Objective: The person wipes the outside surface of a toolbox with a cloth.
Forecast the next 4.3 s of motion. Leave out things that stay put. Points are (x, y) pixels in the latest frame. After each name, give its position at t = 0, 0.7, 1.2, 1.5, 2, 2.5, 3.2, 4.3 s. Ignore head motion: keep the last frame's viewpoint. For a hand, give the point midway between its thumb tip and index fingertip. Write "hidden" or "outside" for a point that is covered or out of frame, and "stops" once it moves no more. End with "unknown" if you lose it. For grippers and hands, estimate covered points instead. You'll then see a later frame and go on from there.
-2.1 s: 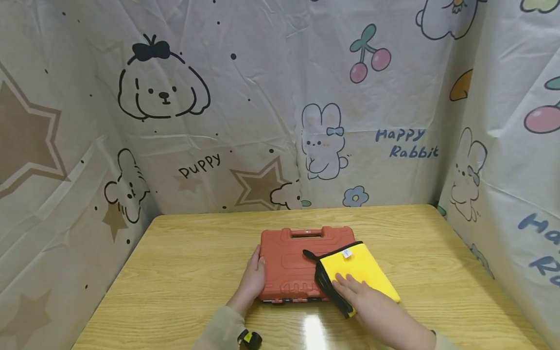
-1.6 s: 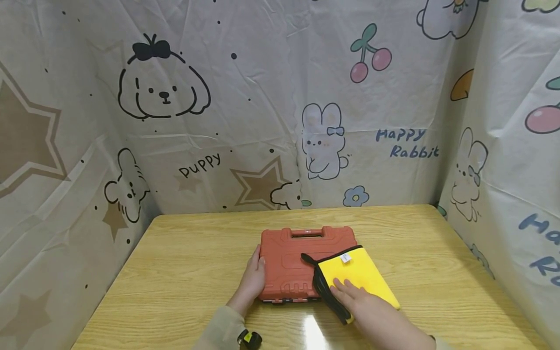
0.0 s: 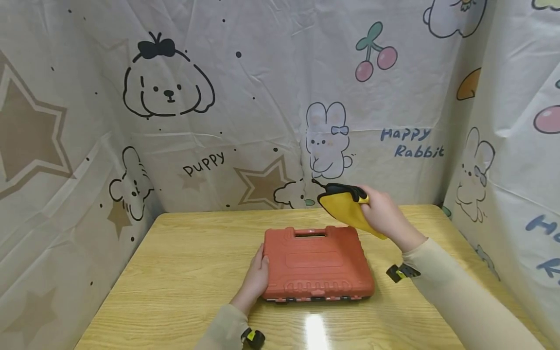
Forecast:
yellow cloth with black trim: (348, 207) (305, 212) (288, 218) (282, 220) (283, 218) (284, 218) (288, 218) (298, 218)
right hand: (348, 194) (304, 201) (286, 216) (277, 219) (272, 225) (277, 227) (283, 227) (296, 228)

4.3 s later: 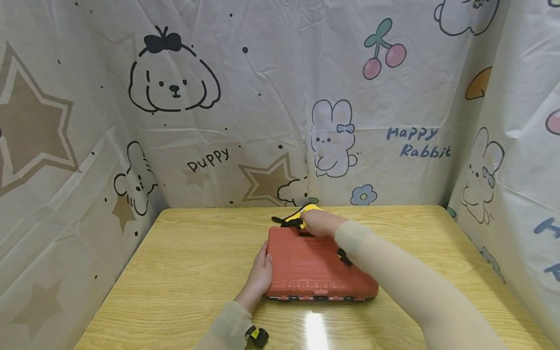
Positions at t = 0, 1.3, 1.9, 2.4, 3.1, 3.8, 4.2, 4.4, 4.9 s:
yellow cloth with black trim: (302, 216) (318, 215) (325, 216) (335, 216) (342, 216) (357, 220) (365, 225) (368, 229) (373, 238)
right hand: (299, 226) (319, 224) (327, 221) (335, 221) (343, 221) (352, 223) (355, 226) (356, 227) (361, 234)

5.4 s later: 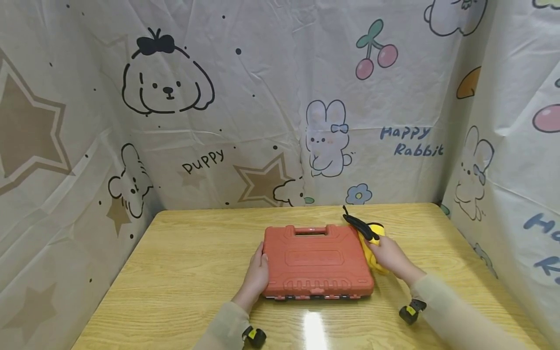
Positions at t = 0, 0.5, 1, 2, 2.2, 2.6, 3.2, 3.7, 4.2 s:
yellow cloth with black trim: (372, 244) (376, 254) (381, 266) (385, 279) (385, 280) (387, 286) (391, 302) (387, 306) (374, 310)
right hand: (358, 241) (360, 252) (365, 264) (367, 275) (367, 276) (369, 282) (371, 295) (369, 301) (357, 307)

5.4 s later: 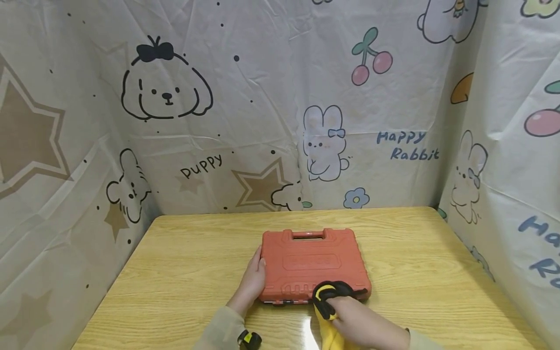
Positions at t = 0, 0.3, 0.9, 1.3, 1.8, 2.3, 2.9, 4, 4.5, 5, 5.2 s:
yellow cloth with black trim: (331, 313) (320, 315) (299, 315) (290, 315) (282, 316) (278, 316) (281, 317) (309, 297) (315, 279) (316, 275) (316, 274)
left hand: (257, 247) (257, 247) (257, 248) (257, 248) (258, 248) (258, 248) (257, 248) (258, 247) (264, 238) (287, 241) (295, 243)
right hand: (322, 314) (312, 317) (290, 316) (284, 316) (276, 312) (272, 314) (274, 318) (305, 278) (314, 258) (313, 249) (314, 246)

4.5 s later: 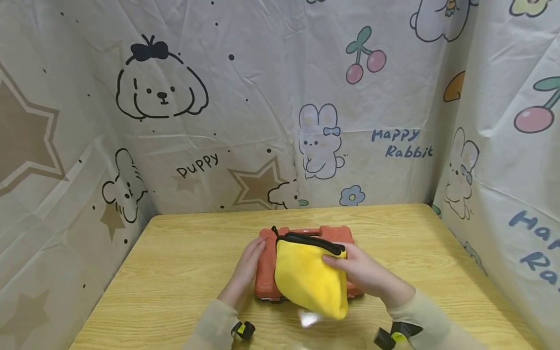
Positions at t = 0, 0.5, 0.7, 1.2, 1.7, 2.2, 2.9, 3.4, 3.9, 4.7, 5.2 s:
yellow cloth with black trim: (311, 275) (312, 272) (312, 271) (311, 268) (307, 267) (290, 261) (273, 253) (253, 247) (229, 241) (232, 227) (241, 240)
left hand: (261, 236) (283, 239) (291, 241) (294, 242) (291, 242) (270, 234) (253, 229) (234, 226) (208, 222) (234, 228) (248, 232)
right hand: (310, 255) (309, 246) (310, 244) (312, 240) (313, 239) (335, 229) (342, 234) stops

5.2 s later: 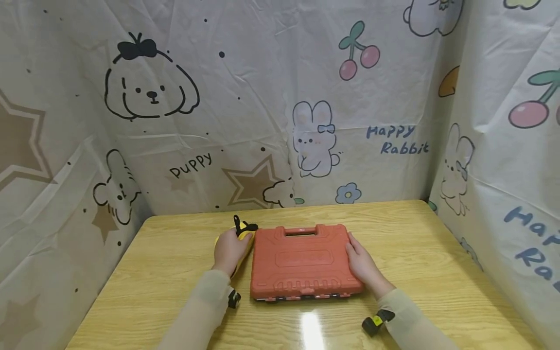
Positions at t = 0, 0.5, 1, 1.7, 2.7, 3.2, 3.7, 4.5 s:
yellow cloth with black trim: (236, 240) (235, 246) (235, 249) (233, 257) (230, 274) (228, 284) (225, 294) (224, 302)
left hand: (243, 232) (239, 230) (244, 233) (244, 246) (243, 265) (246, 279) (243, 295) (244, 306)

